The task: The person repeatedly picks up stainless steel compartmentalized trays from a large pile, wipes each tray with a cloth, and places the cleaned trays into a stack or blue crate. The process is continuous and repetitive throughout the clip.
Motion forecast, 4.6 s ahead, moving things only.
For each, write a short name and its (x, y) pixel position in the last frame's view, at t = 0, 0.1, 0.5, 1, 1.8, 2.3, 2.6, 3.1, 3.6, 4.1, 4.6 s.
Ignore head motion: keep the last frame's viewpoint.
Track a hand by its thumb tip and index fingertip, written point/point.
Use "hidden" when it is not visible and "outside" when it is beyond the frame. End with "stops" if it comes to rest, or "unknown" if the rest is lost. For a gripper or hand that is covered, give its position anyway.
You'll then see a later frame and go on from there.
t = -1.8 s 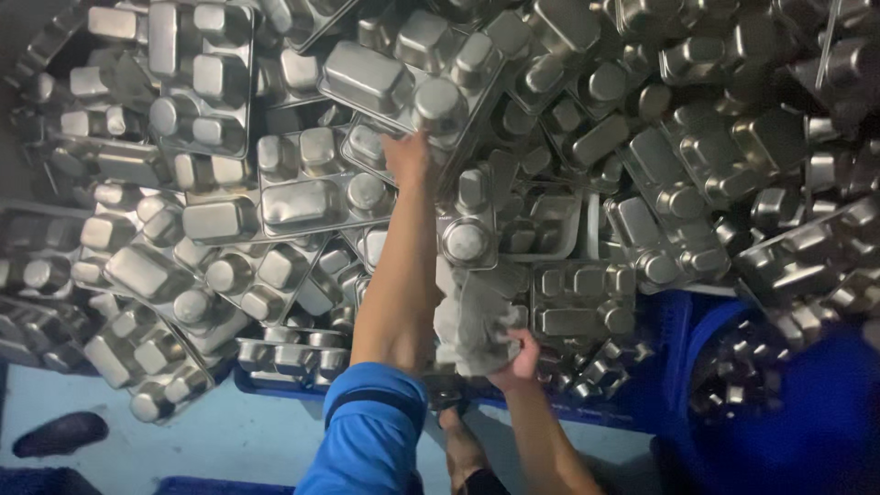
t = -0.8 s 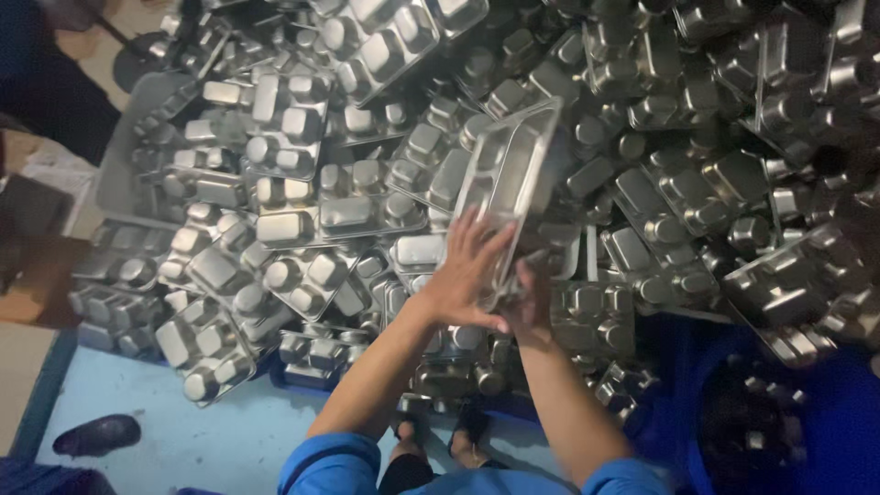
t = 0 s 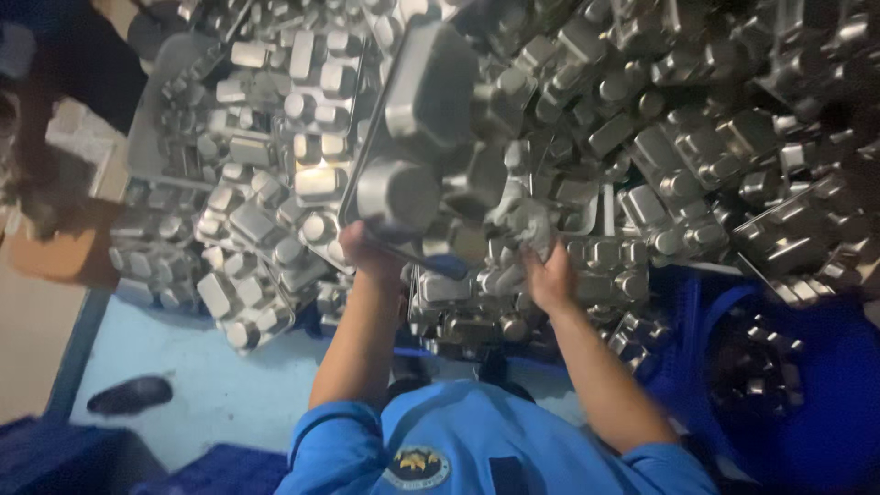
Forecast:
grey cloth: (523, 224) (516, 199) (532, 220) (539, 226) (603, 229) (500, 309) (529, 303) (578, 292) (671, 214) (577, 213) (603, 219)
steel compartment tray: (433, 144) (448, 165) (457, 166) (513, 184) (525, 237) (491, 170) (542, 203) (558, 177) (526, 179) (505, 182) (508, 160)
left hand: (358, 224)/(398, 167) (383, 237)/(413, 179) (371, 253)/(399, 189) (468, 269)/(488, 202) (432, 303)/(464, 239) (430, 244)/(444, 195) (515, 344)/(582, 275) (448, 220)/(435, 196) (432, 225)/(448, 197) (535, 272)/(520, 181) (423, 213)/(435, 211)
right hand: (510, 251)/(535, 215) (504, 253)/(515, 206) (532, 227)/(540, 207) (539, 227)/(549, 207) (624, 208)/(605, 216) (546, 280)/(515, 267) (591, 254)/(552, 244) (575, 251)/(582, 232) (656, 220)/(696, 200) (551, 236)/(568, 201) (582, 250)/(605, 229)

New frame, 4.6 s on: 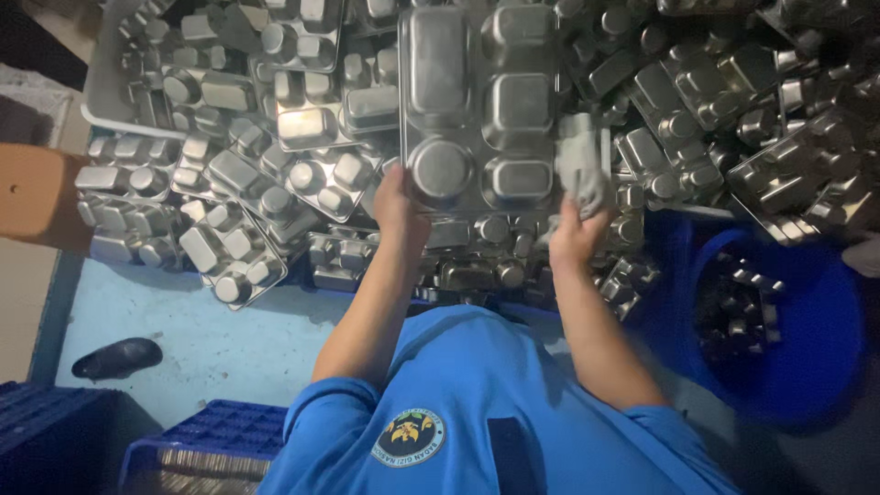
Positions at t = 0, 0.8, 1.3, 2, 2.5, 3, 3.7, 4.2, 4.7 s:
grey cloth: (583, 165) (528, 173) (518, 182) (606, 116) (600, 99) (597, 118) (591, 148) (537, 143) (515, 169)
steel compartment tray: (481, 103) (485, 132) (498, 146) (514, 163) (493, 153) (481, 124) (483, 113) (478, 121) (461, 168)
left hand: (394, 167)/(407, 164) (501, 201)/(532, 160) (493, 202)/(535, 180) (440, 168)/(449, 153) (404, 157)/(415, 140) (506, 251)/(531, 217) (393, 183)/(410, 143) (385, 188)/(392, 135) (397, 220)/(399, 179)
right hand: (561, 199)/(586, 175) (543, 200)/(536, 163) (545, 184)/(529, 164) (590, 144)/(593, 121) (602, 119)/(623, 95) (539, 177)/(514, 170) (585, 130)/(638, 96) (523, 174)/(536, 134) (513, 167)/(516, 161)

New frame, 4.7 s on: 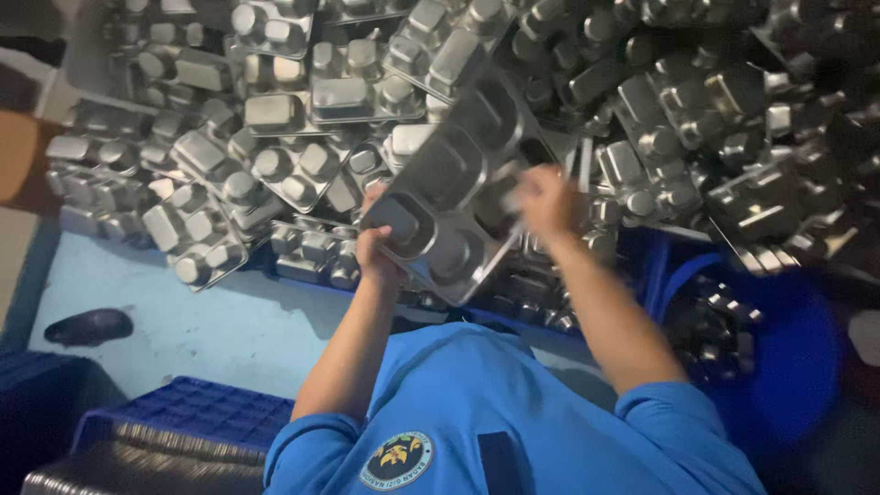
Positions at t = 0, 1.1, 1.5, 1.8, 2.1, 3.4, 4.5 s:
grey cloth: (512, 190) (459, 242) (497, 304) (579, 345) outside outside (562, 311)
steel compartment tray: (457, 186) (494, 241) (599, 258) (662, 308) (712, 459) hidden hidden
left hand: (386, 233)/(392, 189) (433, 226)/(449, 206) (506, 242)/(525, 219) (552, 260)/(575, 238) (621, 358)/(645, 360) outside (570, 301)/(568, 301)
right hand: (510, 187)/(513, 181) (462, 245)/(470, 225) (499, 306)/(505, 298) (603, 392)/(598, 367) outside outside (606, 348)/(599, 331)

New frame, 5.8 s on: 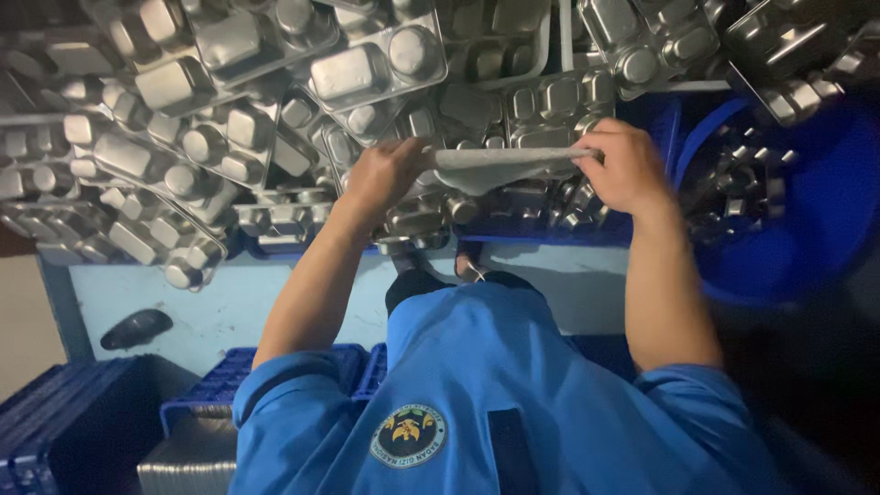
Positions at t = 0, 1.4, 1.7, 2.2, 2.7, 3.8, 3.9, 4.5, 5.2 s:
grey cloth: (502, 166) (514, 211) (558, 215) (573, 171) (591, 147) (554, 96) (559, 81) (432, 132) (585, 34)
steel compartment tray: (560, 113) (560, 113) (560, 113) (560, 113) (537, 104) (497, 119) (477, 118) outside outside
left hand: (425, 164)/(424, 143) (434, 180)/(439, 172) (481, 203)/(478, 197) (571, 196)/(574, 189) (525, 139)/(507, 98) (441, 80)/(442, 94) (394, 65)/(401, 83) (303, 38)/(327, 28) outside
right hand: (573, 163)/(575, 152) (604, 197)/(616, 201) (621, 211)/(634, 223) (582, 191)/(573, 184) (605, 139)/(598, 138) (556, 122)/(565, 83) (552, 89)/(562, 57) (464, 70)/(440, 57) (551, 81)/(575, 50)

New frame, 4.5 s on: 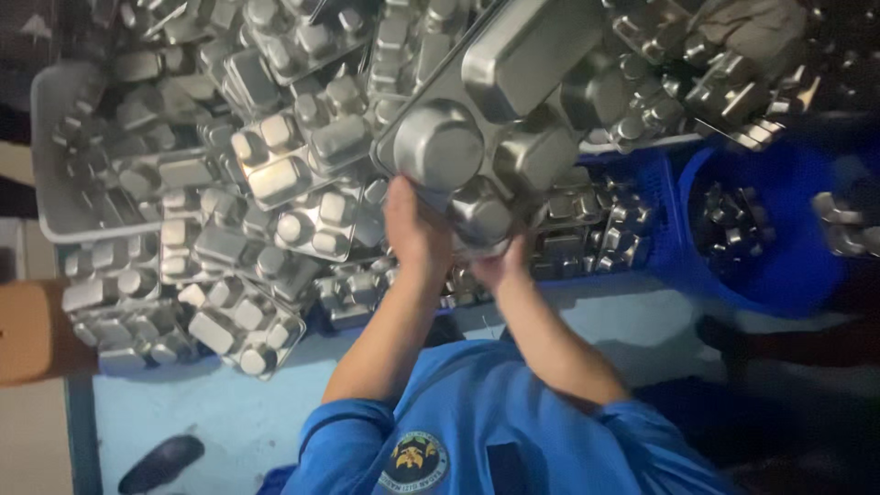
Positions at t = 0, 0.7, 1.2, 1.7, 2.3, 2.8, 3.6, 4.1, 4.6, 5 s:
grey cloth: (498, 245) (637, 164) (485, 189) (542, 197) (535, 266) (598, 230) (536, 196) (540, 262) (552, 280) (530, 218)
steel compartment tray: (506, 110) (483, 110) (514, 95) (504, 162) (477, 141) (533, 135) (492, 135) (535, 155) (547, 150) (558, 139)
left hand: (402, 183)/(416, 172) (326, 164)/(368, 114) (469, 236)/(482, 137) (466, 226)/(463, 151) (483, 255)/(460, 156) (498, 286)/(537, 220) (399, 207)/(402, 156) (506, 263)/(533, 186) (421, 179)/(448, 180) (434, 175)/(459, 188)
right hand: (527, 193)/(501, 183) (611, 201)/(627, 176) (504, 221)/(515, 185) (555, 194)/(545, 174) (566, 266)/(531, 245) (588, 230)/(585, 202) (472, 238)/(470, 224) (542, 254)/(555, 219) (597, 253)/(584, 228) (526, 278)/(533, 244)

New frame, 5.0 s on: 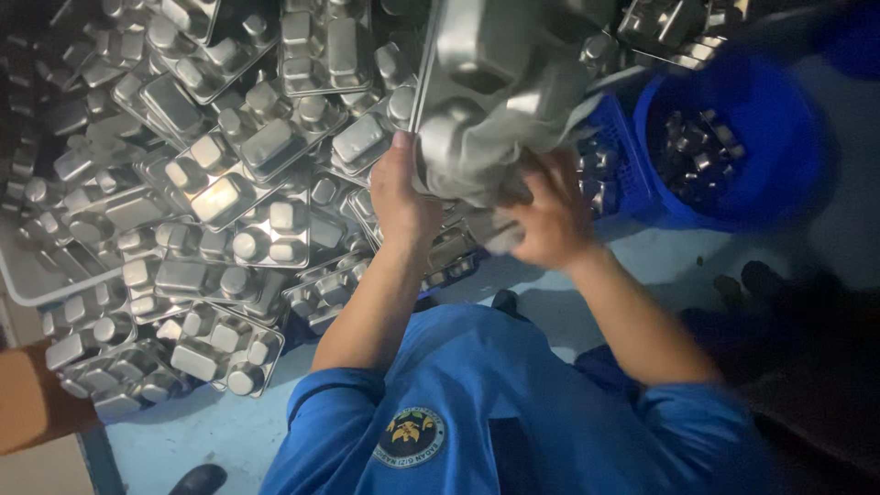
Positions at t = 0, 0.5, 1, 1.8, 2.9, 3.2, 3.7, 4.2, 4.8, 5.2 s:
grey cloth: (502, 162) (546, 165) (560, 166) (549, 149) (730, 248) (762, 394) outside (711, 415) (782, 482) outside
steel compartment tray: (509, 76) (512, 67) (554, 60) (487, 79) (592, 193) (829, 287) outside outside stops
left hand: (395, 140)/(424, 148) (404, 152)/(435, 144) (470, 156)/(488, 136) (429, 164)/(452, 161) (476, 134)/(508, 139) (712, 275)/(709, 279) (839, 477)/outside (686, 478)/(711, 473) (824, 474)/(822, 493) (866, 476)/outside
right hand: (512, 222)/(510, 187) (560, 155)/(543, 140) (591, 120)/(551, 101) (540, 140)/(531, 126) (703, 248)/(724, 244) (761, 420)/(789, 421) outside (723, 444)/(775, 446) (718, 487)/(740, 476) outside/(826, 492)

